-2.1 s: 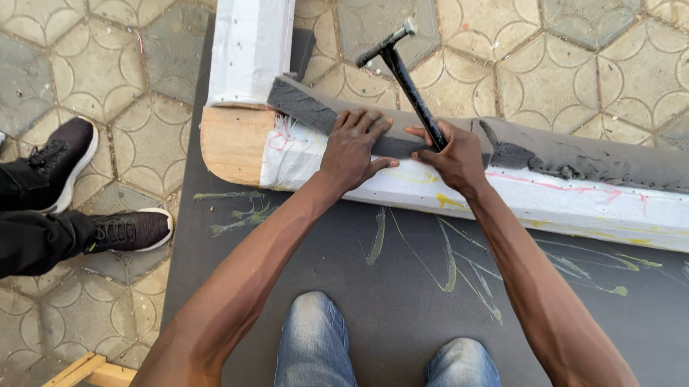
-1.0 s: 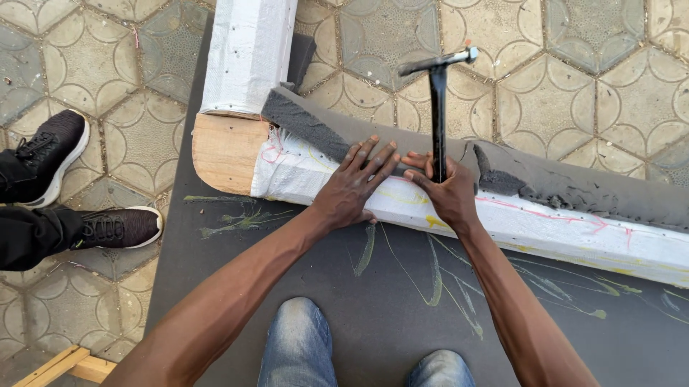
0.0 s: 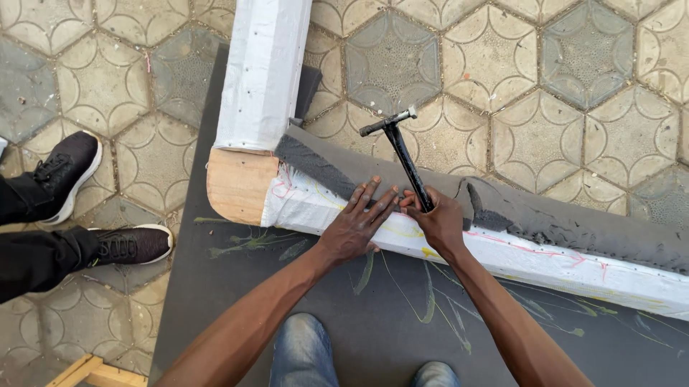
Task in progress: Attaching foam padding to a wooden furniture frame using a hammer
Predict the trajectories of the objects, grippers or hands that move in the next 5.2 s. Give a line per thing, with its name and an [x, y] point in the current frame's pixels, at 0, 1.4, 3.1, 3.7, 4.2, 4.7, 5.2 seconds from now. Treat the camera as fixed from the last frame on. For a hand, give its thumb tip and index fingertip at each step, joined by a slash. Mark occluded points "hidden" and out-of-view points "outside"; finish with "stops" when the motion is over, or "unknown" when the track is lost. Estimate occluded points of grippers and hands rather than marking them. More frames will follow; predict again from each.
black T-shaped hammer: [406, 159] [536, 326] [614, 382] [439, 247] [424, 239] [629, 381] [442, 245]
left hand: [383, 252]/[399, 199] [379, 252]/[395, 205] [380, 254]/[393, 204] [375, 252]/[388, 208] stops
right hand: [402, 211]/[418, 214] outside/[520, 351] outside [447, 296]/[452, 267] [441, 287]/[446, 261] outside [449, 296]/[458, 267]

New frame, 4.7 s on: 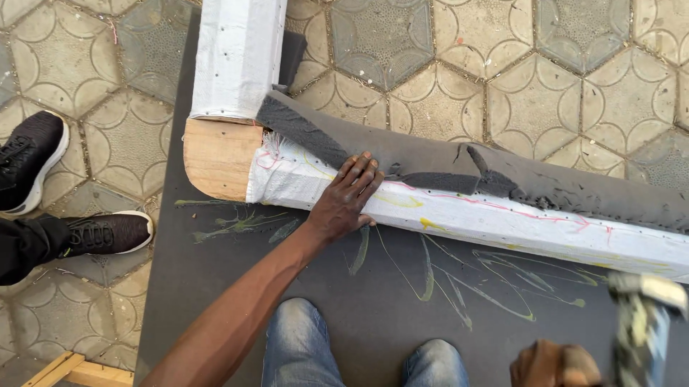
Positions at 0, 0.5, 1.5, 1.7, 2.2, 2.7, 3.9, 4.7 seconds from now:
black T-shaped hammer: [639, 339] [440, 207] [493, 139] [507, 153] [454, 133] [386, 95] [368, 109] [377, 104]
left hand: [372, 224]/[383, 170] [371, 223]/[378, 173] [370, 226]/[378, 175] [368, 225]/[376, 174] [369, 226]/[379, 172] [371, 225]/[380, 169] [345, 175]/[347, 146] [330, 215]/[349, 155]
right hand: [555, 354]/[547, 365] [448, 262]/[457, 229] [499, 197]/[486, 197] [466, 217]/[489, 214] [436, 183]/[454, 180] [364, 150]/[383, 155] [346, 177]/[373, 168] [350, 170]/[376, 165]

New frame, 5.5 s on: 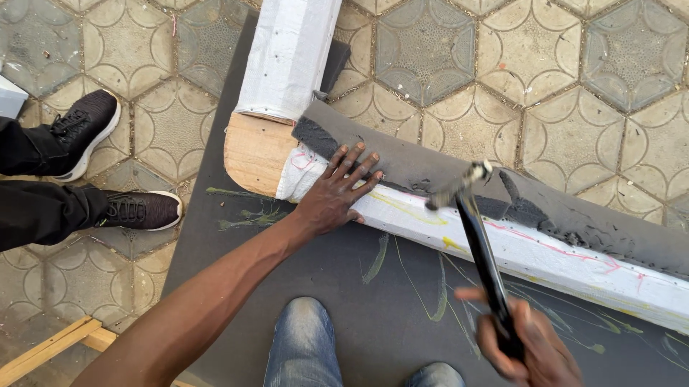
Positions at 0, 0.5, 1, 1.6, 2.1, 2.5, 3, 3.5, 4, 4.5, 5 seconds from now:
black T-shaped hammer: [481, 253] [580, 329] [416, 215] [469, 227] [417, 218] [551, 327] [439, 231] [476, 231] [465, 241] [410, 120] [372, 93]
left hand: [366, 218]/[382, 173] [361, 221]/[378, 177] [360, 220]/[377, 182] [359, 225]/[375, 185] [359, 226]/[376, 185] [359, 226]/[374, 186] [359, 227]/[374, 184] [355, 226]/[372, 185] [357, 225]/[372, 183] [359, 234]/[371, 188] [355, 230]/[369, 178]
right hand: [525, 310]/[459, 291] outside/[517, 368] [427, 256]/[429, 220] [457, 269]/[473, 247] [426, 265]/[432, 237] [533, 349]/[512, 333] [450, 275]/[458, 245] [476, 284]/[497, 261] [452, 277]/[469, 259] [397, 162]/[403, 162] [350, 138]/[370, 134]

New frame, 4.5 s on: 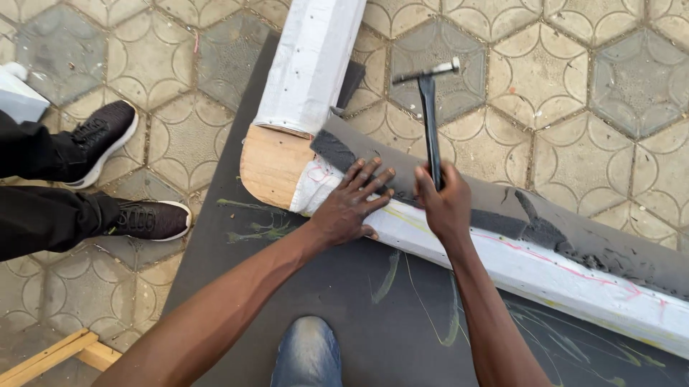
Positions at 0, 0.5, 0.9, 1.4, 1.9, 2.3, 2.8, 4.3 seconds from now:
black T-shaped hammer: [432, 127] [391, 100] [395, 99] [394, 102] [392, 107] [391, 110] [395, 102] [420, 109]
gray foam strip: [411, 178] [414, 174] [418, 180] [429, 179] [427, 183] [429, 184] [430, 179] [452, 186]
left hand: [375, 240]/[388, 194] [371, 237]/[388, 184] [375, 199]/[373, 171] [364, 176]/[362, 140] [334, 211]/[363, 146] [343, 202]/[365, 149] [356, 195]/[371, 147] [368, 207]/[375, 167]
right hand: [417, 168]/[422, 169] [368, 144]/[388, 141] [369, 142]/[390, 141] [370, 144]/[394, 139] [368, 150]/[393, 143] [370, 149]/[393, 143] [374, 147]/[397, 140] [401, 152]/[428, 150]

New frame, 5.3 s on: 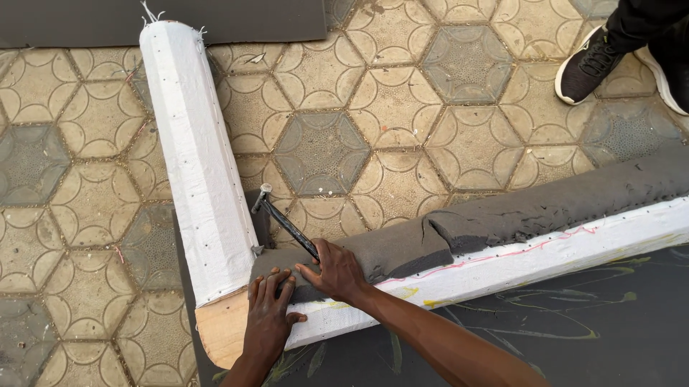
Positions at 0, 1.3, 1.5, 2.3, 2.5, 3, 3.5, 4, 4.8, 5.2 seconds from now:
black T-shaped hammer: [289, 227] [289, 237] [288, 239] [283, 237] [282, 241] [304, 244] [334, 282] [330, 275] [320, 264] [319, 264]
gray foam strip: [357, 258] [350, 275] [347, 271] [352, 276] [350, 277] [378, 294] [380, 298] [378, 297] [355, 290] [352, 295]
left hand: [309, 318]/[293, 280] [306, 326]/[292, 292] [308, 328]/[293, 293] [308, 339]/[291, 297] [306, 341]/[289, 299] [316, 345]/[305, 304] [317, 334]/[301, 298] [329, 331]/[311, 285] [320, 301]/[315, 282] [314, 309]/[310, 293]
right hand: [300, 266]/[312, 245] [295, 274]/[309, 269] [294, 273]/[309, 270] [293, 275]/[305, 267] [293, 279]/[304, 271] [317, 280]/[328, 274] [335, 335]/[347, 305] [336, 330]/[348, 302] [325, 315]/[337, 295] [326, 318]/[337, 296]

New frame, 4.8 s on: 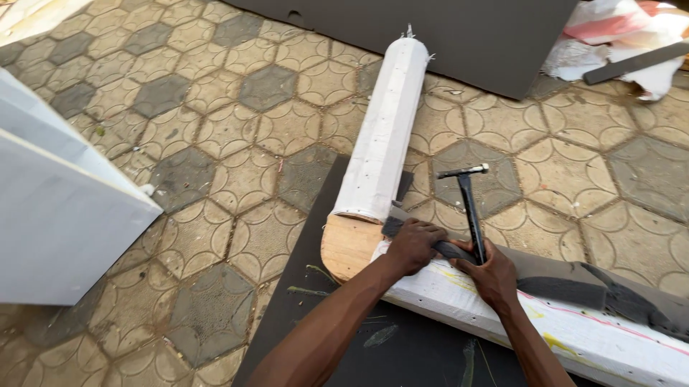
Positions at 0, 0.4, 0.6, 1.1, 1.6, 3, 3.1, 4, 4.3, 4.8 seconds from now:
black T-shaped hammer: [472, 213] [475, 208] [474, 209] [462, 205] [459, 199] [330, 125] [353, 141] [468, 208] [461, 205] [464, 204]
gray foam strip: [484, 258] [484, 255] [484, 255] [481, 247] [477, 242] [477, 247] [482, 254] [484, 249] [482, 250] [487, 247]
left hand: [443, 256]/[447, 240] [440, 254]/[443, 240] [437, 275]/[447, 235] [428, 272]/[442, 237] [429, 261]/[435, 232] [440, 250]/[438, 232] [440, 250]/[439, 233] [441, 269]/[442, 240] [438, 268]/[443, 237] [444, 269]/[439, 244]
right hand: [448, 262]/[466, 254] [450, 260]/[469, 250] [448, 260]/[467, 251] [444, 251]/[459, 245] [443, 249]/[459, 241] [339, 191]/[334, 134] [378, 223]/[365, 161] [449, 252]/[463, 247] [443, 254]/[458, 245] [446, 251]/[458, 242]

